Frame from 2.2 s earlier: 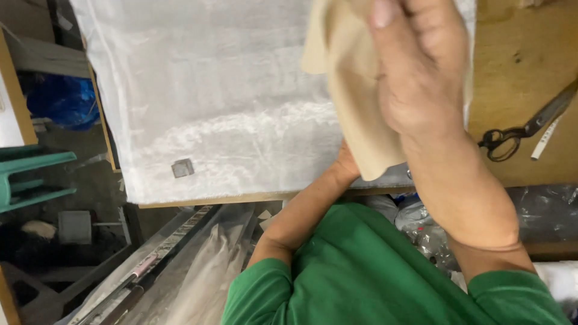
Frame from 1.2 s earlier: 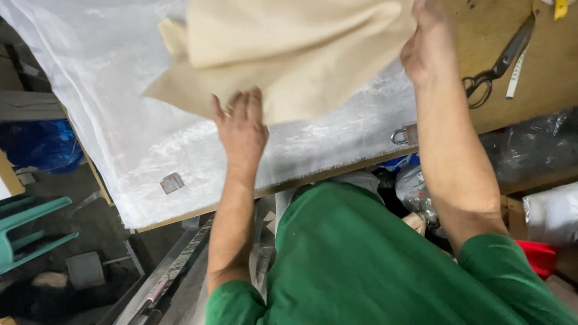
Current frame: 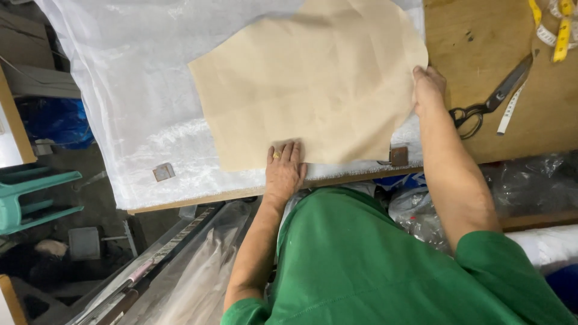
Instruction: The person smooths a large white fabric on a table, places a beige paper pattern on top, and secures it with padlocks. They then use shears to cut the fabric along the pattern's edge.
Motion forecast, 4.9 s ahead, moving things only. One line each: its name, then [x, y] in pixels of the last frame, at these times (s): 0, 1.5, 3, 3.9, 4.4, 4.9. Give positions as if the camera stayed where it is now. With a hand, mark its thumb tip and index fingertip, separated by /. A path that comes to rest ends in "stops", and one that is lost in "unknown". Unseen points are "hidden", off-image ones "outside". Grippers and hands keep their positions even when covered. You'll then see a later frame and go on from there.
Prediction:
beige paper pattern: [312, 90] [315, 98] [312, 89] [310, 77] [307, 74] [300, 80]
left hand: [304, 163]/[297, 143] [224, 134]/[216, 134] [223, 117]/[214, 123] [216, 108]/[216, 113] [207, 111]/[207, 116] [210, 110]/[209, 115]
right hand: [415, 66]/[416, 67] [424, 135]/[426, 128] [398, 32]/[409, 29] [409, 18]/[420, 26] [408, 69]/[407, 73] [403, 96]/[405, 102]

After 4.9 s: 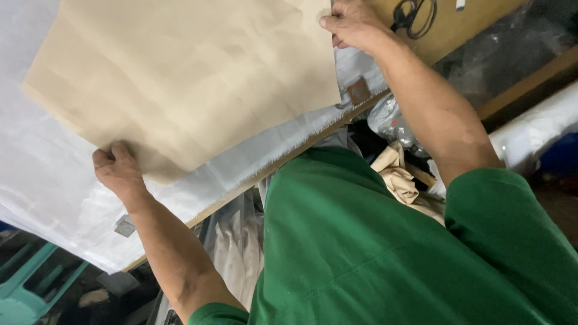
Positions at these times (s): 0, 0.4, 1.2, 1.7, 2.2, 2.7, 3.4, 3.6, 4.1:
beige paper pattern: [190, 63] [182, 81] [183, 50] [191, 48] [185, 67] [198, 56] [200, 46] [206, 48] [208, 32]
rusty brown padlock: [356, 92] [356, 92] [371, 64] hidden hidden hidden outside stops
left hand: [113, 150]/[117, 156] [115, 152]/[117, 160] [112, 149]/[116, 155] [120, 141]/[118, 148] [113, 138]/[115, 143] [120, 140]/[123, 151] [119, 139]/[124, 142] [112, 131]/[116, 136] [85, 115]/[90, 115]
right hand: [321, 20]/[327, 27] [336, 67]/[337, 62] [374, 60]/[382, 52] unknown

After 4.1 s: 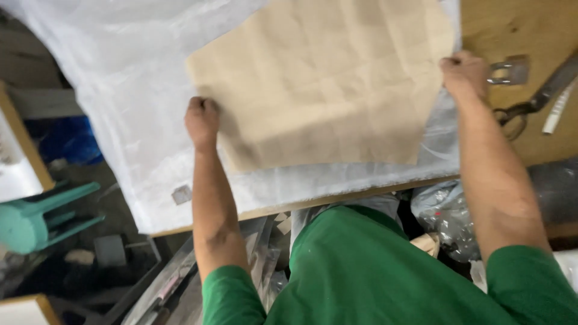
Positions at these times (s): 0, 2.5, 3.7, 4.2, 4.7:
beige paper pattern: [325, 81] [321, 104] [316, 107] [307, 61] [307, 61]
left hand: [206, 102]/[207, 104] [204, 114]/[204, 118] [216, 124]/[205, 115] [270, 123]/[246, 104] [270, 123]/[248, 105]
right hand: [445, 61]/[444, 61] [430, 78]/[428, 87] [427, 83]/[429, 89] unknown

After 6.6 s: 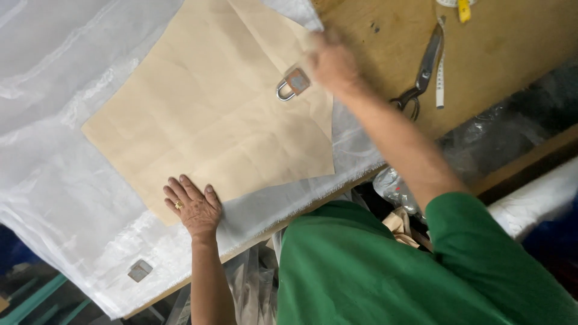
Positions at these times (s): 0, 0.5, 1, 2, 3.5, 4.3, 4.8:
rusty brown padlock: [294, 84] [294, 84] [294, 84] [294, 84] [294, 84] [291, 136] [285, 138]
left hand: [209, 187]/[179, 176] [215, 187]/[184, 177] [208, 187]/[179, 177] [202, 189]/[174, 180] [199, 187]/[171, 177] [201, 186]/[174, 177] [191, 204]/[163, 197]

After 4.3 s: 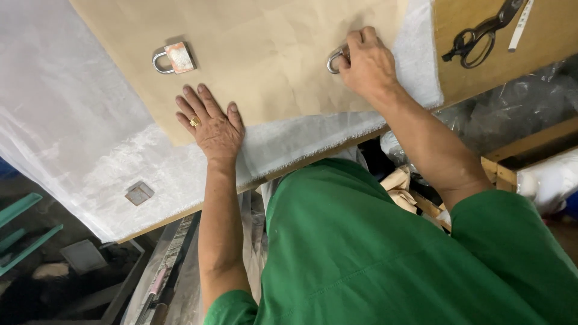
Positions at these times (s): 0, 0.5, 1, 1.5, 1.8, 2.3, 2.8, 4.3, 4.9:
left hand: [232, 102]/[199, 85] [218, 123]/[185, 108] [200, 157]/[174, 142] [205, 172]/[183, 157] [240, 191]/[237, 180] [297, 195]/[293, 192] [281, 216]/[280, 216] [260, 207]/[258, 205] [331, 130]/[330, 111]
right hand: [340, 58]/[352, 39] [336, 88]/[336, 69] [300, 124]/[294, 108] [301, 121]/[297, 105] [370, 123]/[375, 113] [455, 100]/[456, 90] [442, 110]/[445, 99] [371, 148]/[368, 134] [378, 103]/[384, 82]

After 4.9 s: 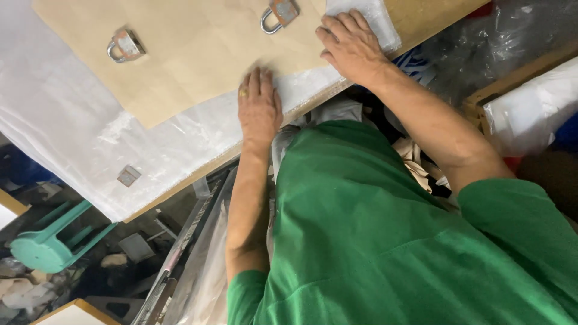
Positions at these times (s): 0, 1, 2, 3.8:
rusty brown padlock: [280, 14] [280, 14] outside hidden
whitish rust-spotted padlock: [126, 47] [126, 47] [66, 91] [63, 89]
left hand: [273, 91]/[267, 70] [137, 88]/[110, 77] [76, 96]/[48, 89] [144, 79]/[112, 70]
right hand: [323, 55]/[319, 30] [295, 44]/[295, 17] outside outside

